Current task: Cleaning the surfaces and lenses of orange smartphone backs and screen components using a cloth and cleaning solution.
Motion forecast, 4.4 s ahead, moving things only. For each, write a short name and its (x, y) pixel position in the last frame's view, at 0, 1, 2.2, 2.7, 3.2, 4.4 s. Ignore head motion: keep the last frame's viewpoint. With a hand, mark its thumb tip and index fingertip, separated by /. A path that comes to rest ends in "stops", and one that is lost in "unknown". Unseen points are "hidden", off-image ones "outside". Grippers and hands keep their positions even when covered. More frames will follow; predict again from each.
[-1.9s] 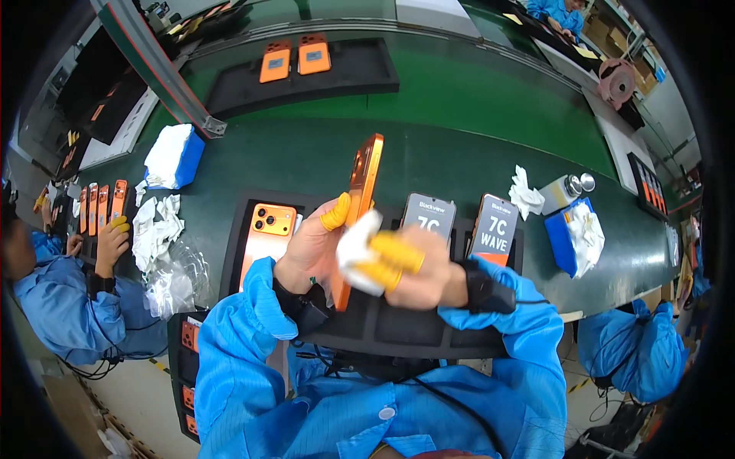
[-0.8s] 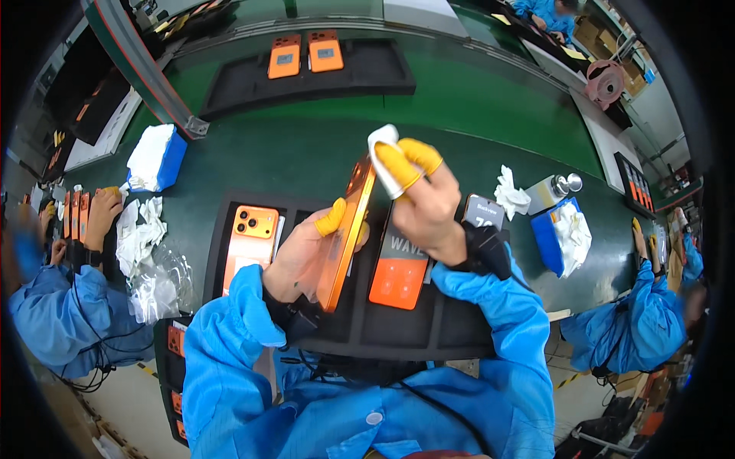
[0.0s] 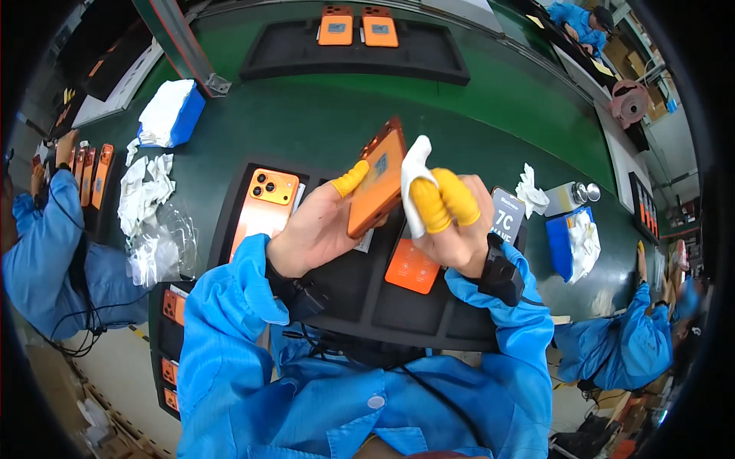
orange smartphone: (378, 178) (367, 168) (358, 213) stops
orange smartphone: (265, 211) (265, 211) (265, 211) (265, 211) (265, 211) (283, 244)
white cleaning cloth: (415, 178) (412, 147) (413, 154) (397, 158) (410, 150) (589, 192)
left hand: (352, 162)/(387, 165) (341, 159)/(367, 150) (382, 228)/(355, 209) (335, 288)/(332, 239) (266, 242)/(255, 221) (269, 284)/(251, 255)
right hand: (413, 217)/(405, 186) (420, 202)/(412, 173) (427, 181)/(418, 154) (420, 181)/(408, 156) (429, 178)/(414, 149) (578, 208)/(578, 192)

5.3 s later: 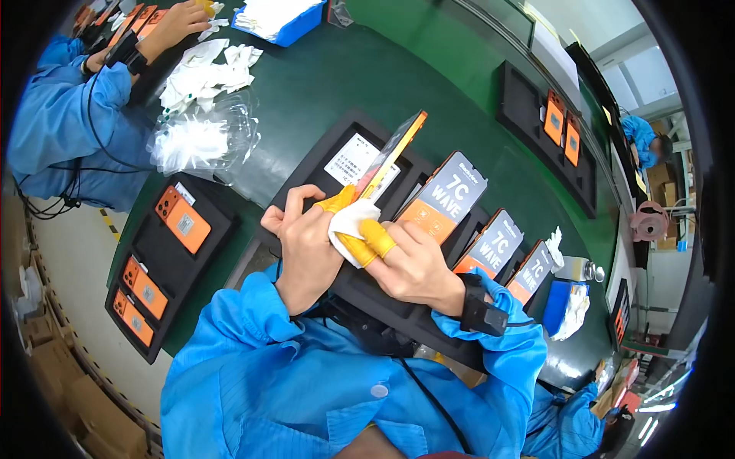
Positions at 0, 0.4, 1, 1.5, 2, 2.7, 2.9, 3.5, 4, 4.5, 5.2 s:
orange smartphone: (385, 163) (380, 178) (383, 161) (375, 161) (358, 173) (354, 191) (346, 195) (350, 234) (363, 231) (361, 232) (386, 212)
white cleaning cloth: (351, 227) (401, 152) (345, 220) (418, 119) (414, 163) (383, 229) (386, 228) (466, 190) (409, 193) (416, 150) (412, 190)
left hand: (341, 224)/(338, 221) (340, 225)/(339, 214) (340, 223)/(340, 210) (373, 220)/(351, 172) (339, 196)/(340, 179) (319, 205)/(327, 181) (323, 208)/(326, 184) (348, 221)/(366, 240) (348, 217)/(376, 225) (359, 215)/(383, 228) (376, 225)/(399, 222)
right hand: (371, 265)/(355, 245) (408, 188)/(405, 173) (368, 253)/(358, 237) (434, 146)/(417, 113) (420, 205)/(417, 167) (393, 280)/(390, 254) (398, 276)/(393, 248) (465, 223)/(481, 177) (412, 252)/(412, 212) (430, 190)/(424, 156) (420, 233)/(409, 205)

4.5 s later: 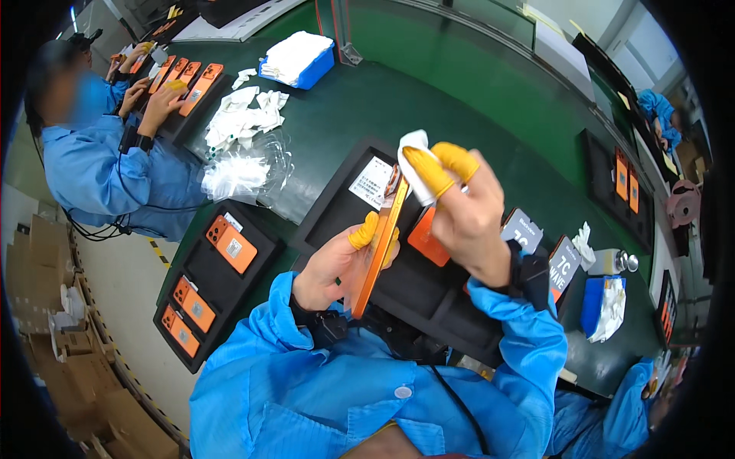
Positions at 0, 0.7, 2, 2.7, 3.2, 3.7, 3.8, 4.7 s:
orange smartphone: (380, 241) (397, 227) (430, 178) (430, 182) (434, 187) (364, 141) (392, 154) (403, 168)
white cleaning cloth: (413, 161) (414, 195) (421, 217) (422, 209) (448, 192) (492, 202) (478, 198) (508, 225)
left hand: (373, 223)/(395, 233) (387, 230)/(411, 227) (405, 181)/(440, 178) (406, 186)/(438, 180) (410, 192)/(434, 187) (364, 160)/(351, 152) (395, 174)/(381, 161) (498, 229)/(495, 218)
right hand: (433, 195)/(419, 163) (430, 236)/(409, 206) (442, 266)/(432, 241) (442, 265)/(431, 238) (451, 244)/(451, 214) (489, 226)/(495, 193) (484, 222)/(484, 192) (525, 230)/(513, 220)

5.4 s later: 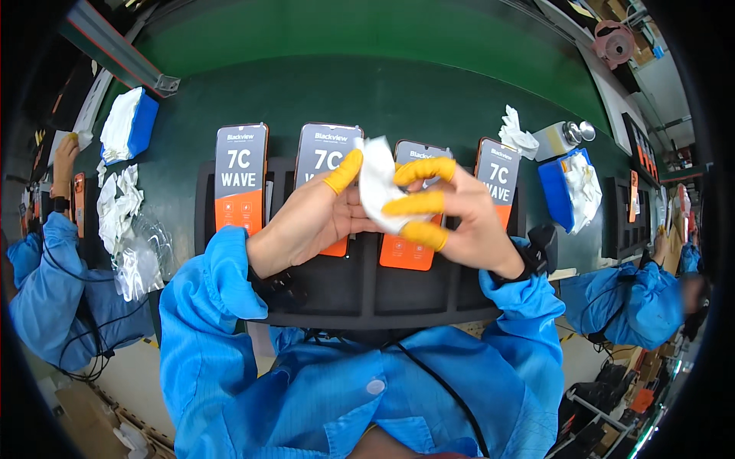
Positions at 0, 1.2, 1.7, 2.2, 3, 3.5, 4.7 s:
white cleaning cloth: (378, 186) (396, 181) (383, 190) (394, 189) (396, 179) (393, 178) (421, 188)
left hand: (349, 146)/(391, 172) (385, 204)/(380, 184) (370, 198)/(379, 190) (370, 200)/(376, 186) (348, 169)/(362, 156) (352, 171)/(361, 151) (363, 276)/(359, 201)
right hand: (403, 233)/(397, 208) (392, 214)/(393, 194) (397, 199)/(396, 185) (394, 206)/(396, 186) (428, 167)/(407, 156) (433, 160)/(415, 149) (437, 183)/(423, 172)

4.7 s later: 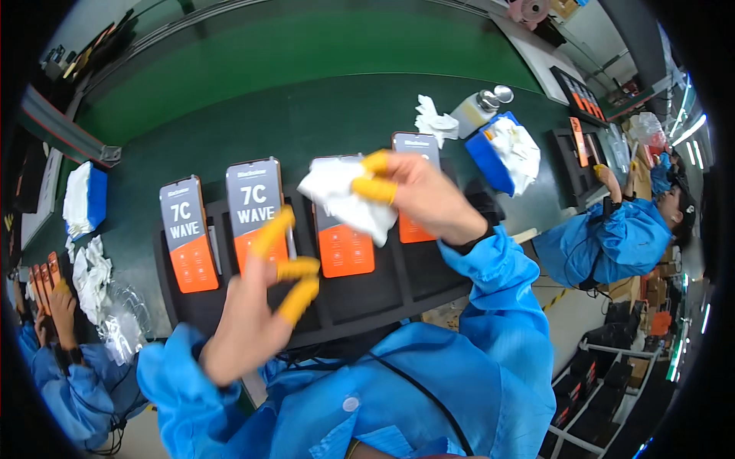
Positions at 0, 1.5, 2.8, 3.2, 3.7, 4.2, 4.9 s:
white cleaning cloth: (345, 196) (370, 191) (359, 205) (353, 239) (353, 197) (290, 207) (293, 291)
left hand: (309, 290)/(287, 222) (373, 313)/(366, 296) (368, 311)/(369, 304) (373, 312)/(373, 295) (307, 325)/(299, 320) (316, 328)/(315, 329) (316, 324)/(314, 324)
right hand: (357, 187)/(345, 181) (393, 210)/(390, 196) (390, 205)/(378, 194) (383, 229)/(366, 222) (372, 206)/(363, 193) (321, 210)/(302, 201) (318, 275)/(305, 271)

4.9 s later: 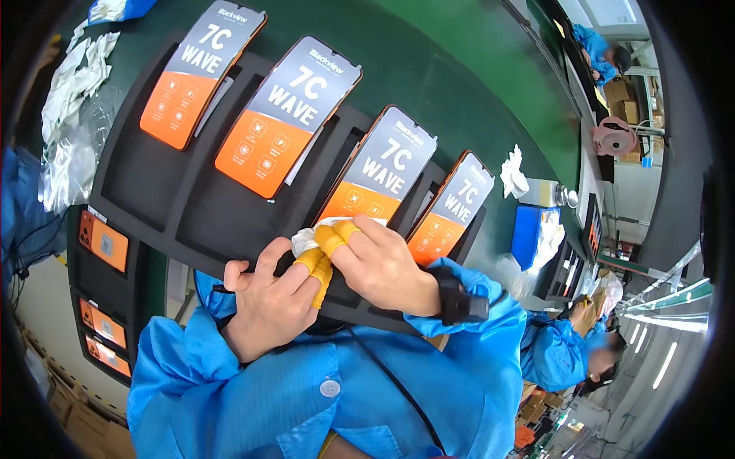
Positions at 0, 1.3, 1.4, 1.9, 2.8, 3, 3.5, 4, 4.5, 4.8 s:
white cleaning cloth: (310, 238) (319, 232) (371, 150) (356, 189) (343, 136) (304, 214) (334, 264) (395, 129) (302, 127) (296, 63)
black foam tray: (296, 197) (296, 197) (296, 197) (296, 197) (296, 197) (296, 197) (296, 197) (313, 209) (304, 216) (304, 216)
left hand: (308, 282)/(308, 282) (312, 279)/(309, 276) (310, 280)/(306, 280) (313, 278)/(306, 281) (316, 277)/(309, 273) (314, 276)/(306, 273) (299, 277)/(293, 254) (331, 328)/(344, 302) (294, 273)/(279, 265) (288, 270)/(279, 269)
right hand: (346, 235)/(340, 225) (360, 226)/(348, 203) (397, 179)/(396, 155) (387, 211)/(377, 189) (372, 167)/(367, 143) (342, 232)/(330, 219) (361, 279)/(349, 270) (407, 155)/(414, 137) (336, 162)/(327, 142) (332, 88)/(319, 63)

